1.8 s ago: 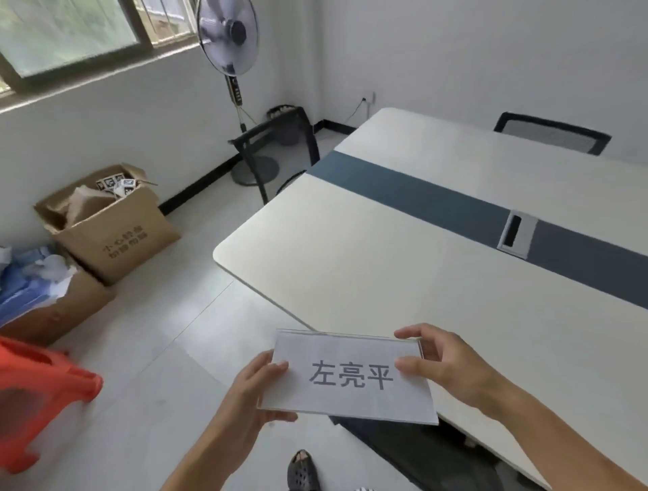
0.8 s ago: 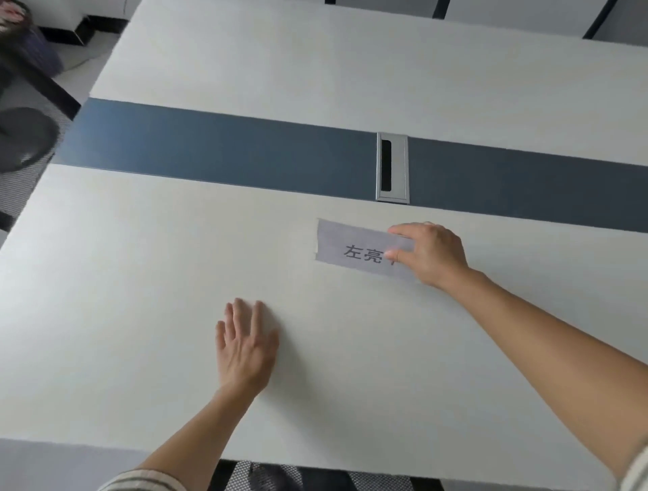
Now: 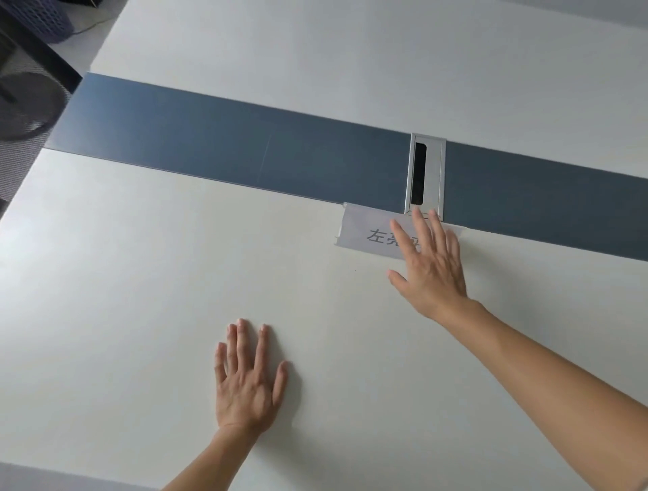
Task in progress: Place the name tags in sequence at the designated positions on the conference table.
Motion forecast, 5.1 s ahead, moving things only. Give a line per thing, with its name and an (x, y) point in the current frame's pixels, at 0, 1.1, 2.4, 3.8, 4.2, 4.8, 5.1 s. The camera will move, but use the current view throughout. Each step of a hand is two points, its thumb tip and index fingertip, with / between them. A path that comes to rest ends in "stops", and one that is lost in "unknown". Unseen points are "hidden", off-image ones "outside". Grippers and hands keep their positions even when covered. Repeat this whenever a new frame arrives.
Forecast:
left hand: (282, 360)/(260, 331) (240, 422)/(245, 404) outside outside outside outside outside
right hand: (393, 269)/(397, 220) (424, 468)/(419, 455) unknown

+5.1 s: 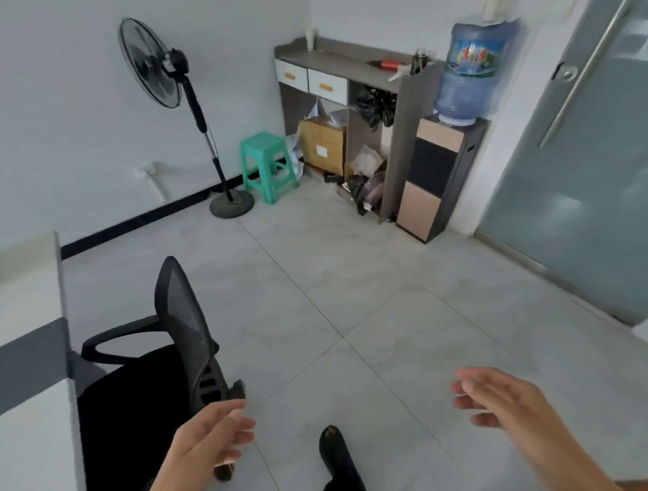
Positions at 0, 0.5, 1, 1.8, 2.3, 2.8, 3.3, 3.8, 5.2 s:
left hand: (239, 414)/(252, 408) (240, 214)/(247, 212) (196, 174)/(200, 173) (78, 134)/(80, 146) (39, 169)/(39, 170) outside outside outside outside
right hand: (457, 375)/(452, 378) (361, 211)/(355, 210) (280, 142)/(276, 142) (146, 122)/(142, 124) (60, 133)/(57, 136) outside outside outside outside

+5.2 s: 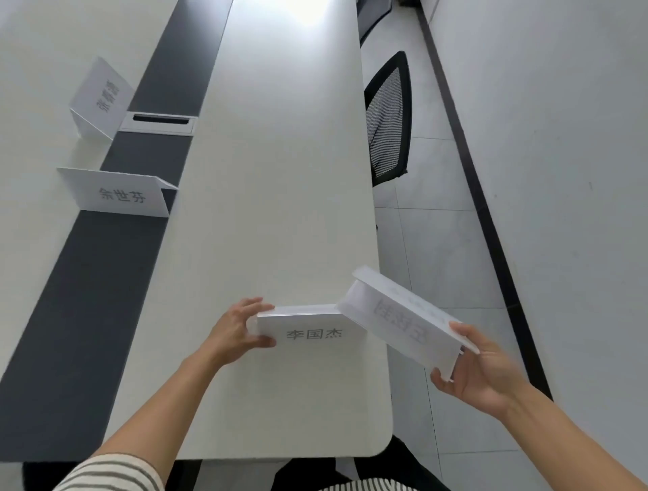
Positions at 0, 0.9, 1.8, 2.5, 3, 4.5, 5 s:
white name tag reading 左铉封: (407, 320) (409, 292) (575, 255) (580, 102) (508, 34) (317, 40) (321, 42)
white name tag reading 李国杰: (311, 327) (274, 266) (425, 261) (462, 118) (423, 59) (246, 142) (235, 133)
left hand: (277, 344)/(274, 307) (230, 272)/(235, 272) (437, 252)/(439, 251) (475, 82)/(481, 89) (446, 17)/(439, 26) (252, 128)/(235, 129) (234, 102)/(225, 98)
right hand: (446, 327)/(426, 321) (449, 301)/(426, 300) outside/(594, 262) (638, 88)/(590, 106) (542, 19)/(520, 29) (335, 10)/(326, 29) (338, 14)/(329, 29)

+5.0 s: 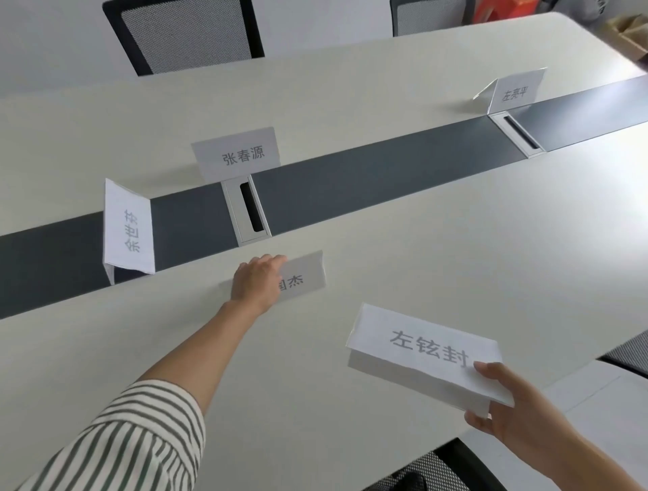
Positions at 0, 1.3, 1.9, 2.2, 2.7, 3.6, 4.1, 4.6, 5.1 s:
white name tag reading 左铉封: (427, 353) (558, 422) outside outside outside outside outside (591, 159) (578, 153)
white name tag reading 李国杰: (280, 280) (280, 247) stops
left hand: (275, 273)/(282, 257) (461, 336)/(452, 327) outside outside outside outside outside (601, 153)/(592, 147) (587, 147)/(578, 138)
right hand: (472, 376)/(453, 361) outside/(593, 436) outside outside outside outside outside outside outside

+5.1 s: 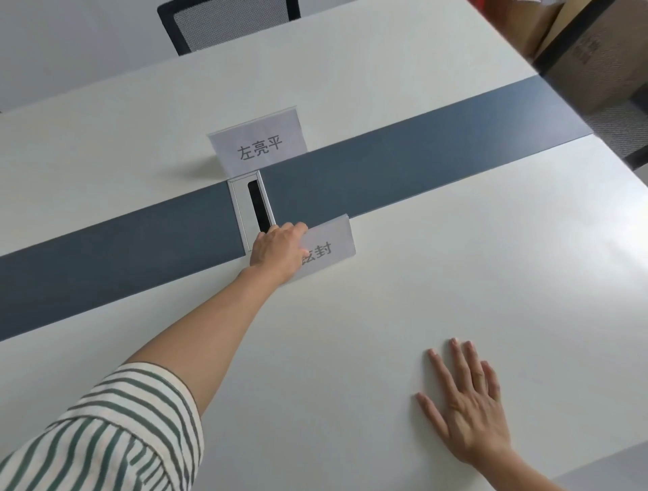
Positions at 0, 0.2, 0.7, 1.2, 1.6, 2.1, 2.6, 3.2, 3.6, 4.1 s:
left hand: (306, 247)/(303, 230) (301, 253)/(299, 223) (314, 420)/(312, 402) outside unknown
right hand: (424, 393)/(436, 356) (424, 393)/(437, 355) (429, 401)/(436, 358) outside outside unknown

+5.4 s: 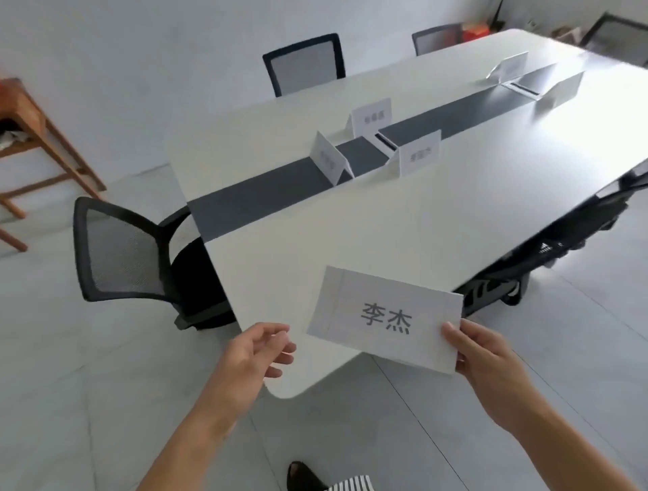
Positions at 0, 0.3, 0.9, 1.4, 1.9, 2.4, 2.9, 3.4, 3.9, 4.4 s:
white name tag reading 李杰: (387, 319) (523, 398) outside outside outside outside outside outside outside outside
left hand: (282, 333)/(292, 330) (458, 350)/(474, 361) (639, 277)/outside outside outside outside outside outside outside outside
right hand: (446, 327)/(423, 328) (642, 420)/(583, 412) outside outside outside outside outside outside outside outside

